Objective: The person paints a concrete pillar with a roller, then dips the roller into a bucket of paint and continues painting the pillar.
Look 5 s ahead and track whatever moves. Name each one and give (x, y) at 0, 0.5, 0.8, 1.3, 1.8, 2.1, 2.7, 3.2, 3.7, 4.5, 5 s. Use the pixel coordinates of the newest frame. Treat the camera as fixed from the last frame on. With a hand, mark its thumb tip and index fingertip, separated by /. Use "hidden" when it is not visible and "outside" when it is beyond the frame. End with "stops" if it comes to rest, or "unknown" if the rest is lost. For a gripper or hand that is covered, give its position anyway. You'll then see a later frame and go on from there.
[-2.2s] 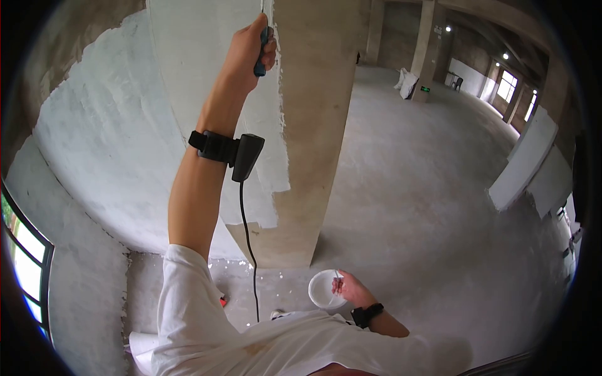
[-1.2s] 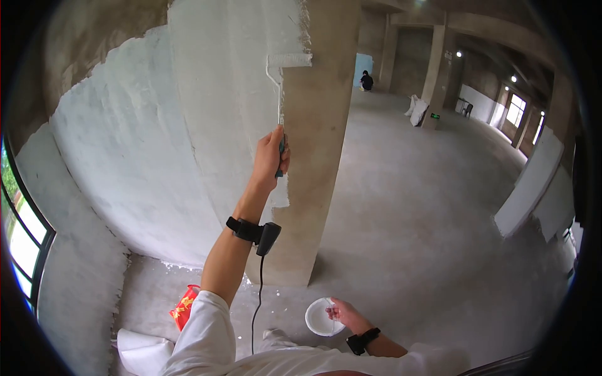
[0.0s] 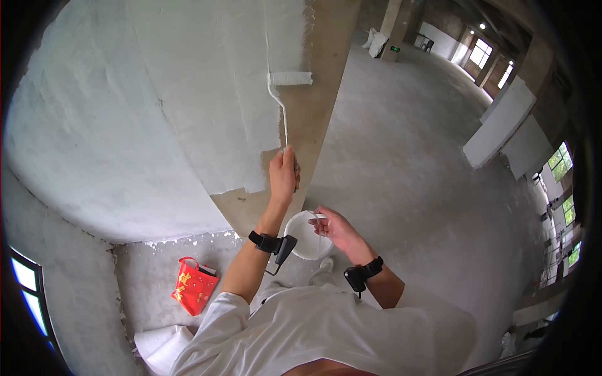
paint roller with blue handle: (285, 130) (285, 153) (281, 167) (277, 184) (266, 220) (272, 246) (283, 256) (283, 255) (278, 259) (265, 257) (267, 231)
small white paint bucket: (309, 235) (311, 231) (309, 233) (305, 236) (298, 236) stops
left hand: (289, 148)/(294, 165) (289, 168)/(293, 182) (285, 179)/(289, 191) (276, 192)/(282, 204) (266, 228)/(271, 238) (267, 260)/(269, 269) (282, 263)/(285, 271) (283, 263)/(285, 271) (274, 277)/(268, 282) (261, 281)/(254, 281) (266, 250)/(267, 256)
right hand: (321, 208)/(315, 215) (322, 204)/(316, 212) (320, 205)/(315, 213) (313, 210)/(309, 217) (306, 210)/(303, 218) (304, 210)/(302, 218) stops

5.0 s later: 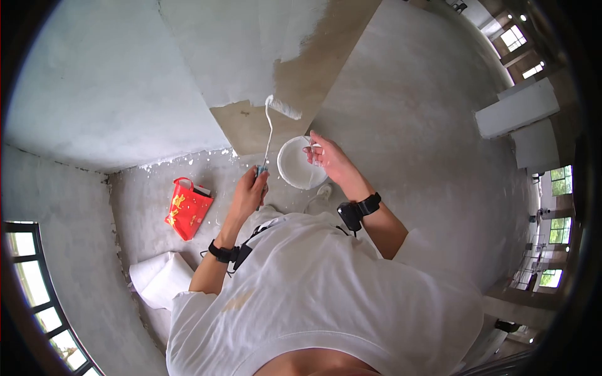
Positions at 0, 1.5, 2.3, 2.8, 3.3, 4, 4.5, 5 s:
paint roller with blue handle: (268, 149) (276, 81) (278, 94) (277, 104) (274, 88) (270, 96) (275, 111) (277, 117)
small white paint bucket: (303, 163) (313, 163) (315, 161) (315, 163) (315, 166) stops
left hand: (265, 172)/(266, 179) (277, 96)/(285, 110) (279, 107)/(287, 119) (279, 115)/(285, 126) (275, 101)/(282, 114) (271, 108)/(278, 119) (277, 120)/(281, 129) (278, 124)/(281, 132)
right hand: (314, 132)/(311, 143) (325, 142)/(321, 152) (327, 141)/(324, 151) (328, 142)/(325, 152) (329, 144)/(325, 154) stops

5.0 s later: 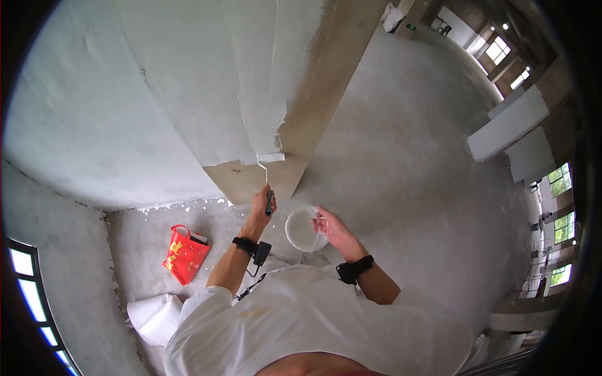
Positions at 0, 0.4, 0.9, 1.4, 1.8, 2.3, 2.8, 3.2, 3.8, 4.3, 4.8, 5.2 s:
paint roller with blue handle: (267, 179) (269, 165) (280, 148) (283, 158) (282, 167) (279, 175) (278, 170) (283, 138) (303, 67) (274, 144) (257, 151) (243, 145)
small white paint bucket: (308, 229) (312, 223) (314, 211) (319, 209) (322, 209) (317, 208) (321, 211) (322, 212) (322, 220) (319, 219) (313, 225) (306, 238)
left hand: (269, 185)/(271, 194) (269, 178)/(275, 191) (283, 164)/(291, 178) (286, 172)/(293, 185) (284, 179)/(291, 190) (282, 182)/(287, 190) (279, 179)/(284, 188) (284, 155)/(294, 170) (302, 90)/(313, 110) (275, 161)/(285, 173) (261, 164)/(269, 176) (247, 161)/(257, 175)
right hand: (320, 207)/(318, 217) (322, 202)/(319, 212) (323, 187)/(321, 200) (327, 187)/(325, 199) (330, 187)/(328, 198) (327, 189)/(325, 199) (328, 190)/(326, 201) (330, 191)/(328, 201) (333, 196)/(330, 207) (332, 199)/(328, 209) (326, 201)/(323, 212) (322, 217)/(318, 227)

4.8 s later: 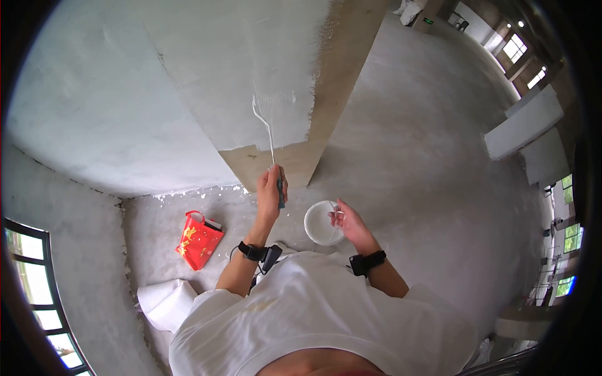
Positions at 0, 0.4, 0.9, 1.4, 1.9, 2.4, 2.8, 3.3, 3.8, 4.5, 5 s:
paint roller with blue handle: (272, 150) (258, 146) (267, 166) (274, 174) (263, 185) (264, 237) (271, 237) (265, 220) (266, 213) stops
small white paint bucket: (326, 223) (318, 235) (319, 236) (321, 226) (315, 229) (295, 227) (283, 225) (269, 213) (271, 210) (279, 215) (279, 211)
left hand: (276, 164)/(284, 176) (261, 163)/(271, 177) (270, 179)/(276, 192) (276, 181)/(280, 191) (265, 195)/(269, 204) (260, 251)/(261, 261) (270, 247)/(268, 258) (265, 226)/(262, 234) (266, 218)/(264, 215) (272, 219)/(272, 219) (271, 220)/(267, 217)
right hand: (341, 200)/(337, 210) (335, 215)/(331, 225) (333, 215)/(330, 226) (336, 213)/(333, 223) (326, 210)/(324, 220) (302, 209)/(302, 218) (284, 209)/(284, 217) (275, 203)/(275, 211) (274, 198)/(272, 203) (277, 201)/(277, 206) (280, 196)/(279, 203)

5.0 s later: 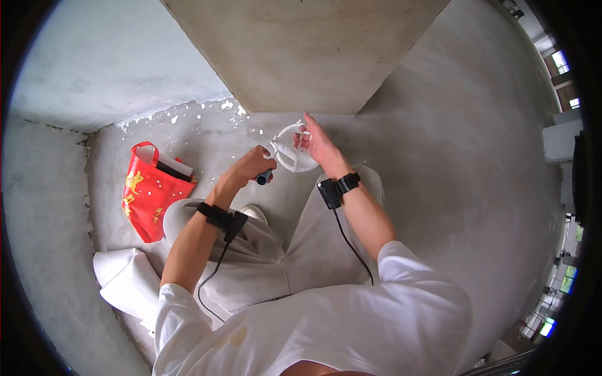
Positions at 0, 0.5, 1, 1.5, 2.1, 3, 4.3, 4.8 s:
paint roller with blue handle: (273, 156) (269, 151) (265, 150) (256, 142) (232, 121) hidden (98, 0) (113, 14)
small white paint bucket: (298, 148) (296, 149) (295, 153) (293, 152) (291, 152) (292, 153) (287, 152) (286, 152)
left hand: (276, 165)/(270, 157) (266, 168)/(259, 157) (265, 165)/(259, 167) (260, 150)/(262, 156) (238, 148)/(239, 139) unknown
right hand: (306, 114)/(301, 130) (305, 113)/(300, 129) (299, 118)/(295, 133) (298, 122)/(296, 134) (295, 129)/(295, 139) (295, 139)/(294, 145) (294, 133)/(291, 142) (295, 133)/(291, 143)

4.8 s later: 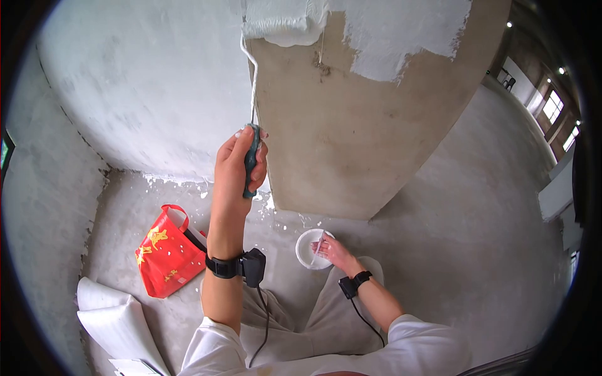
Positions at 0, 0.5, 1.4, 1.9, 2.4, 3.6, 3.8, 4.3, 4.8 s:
paint roller with blue handle: (253, 109) (258, 128) (242, 91) (257, 125) (292, 121) (298, 132) (298, 130) stops
left hand: (248, 128)/(264, 137) (255, 145)/(268, 155) (238, 109)/(256, 118) (252, 144)/(267, 151) (284, 136)/(298, 149) (294, 151)/(306, 162) (294, 149)/(307, 161) (294, 144)/(307, 157) (292, 144)/(306, 156)

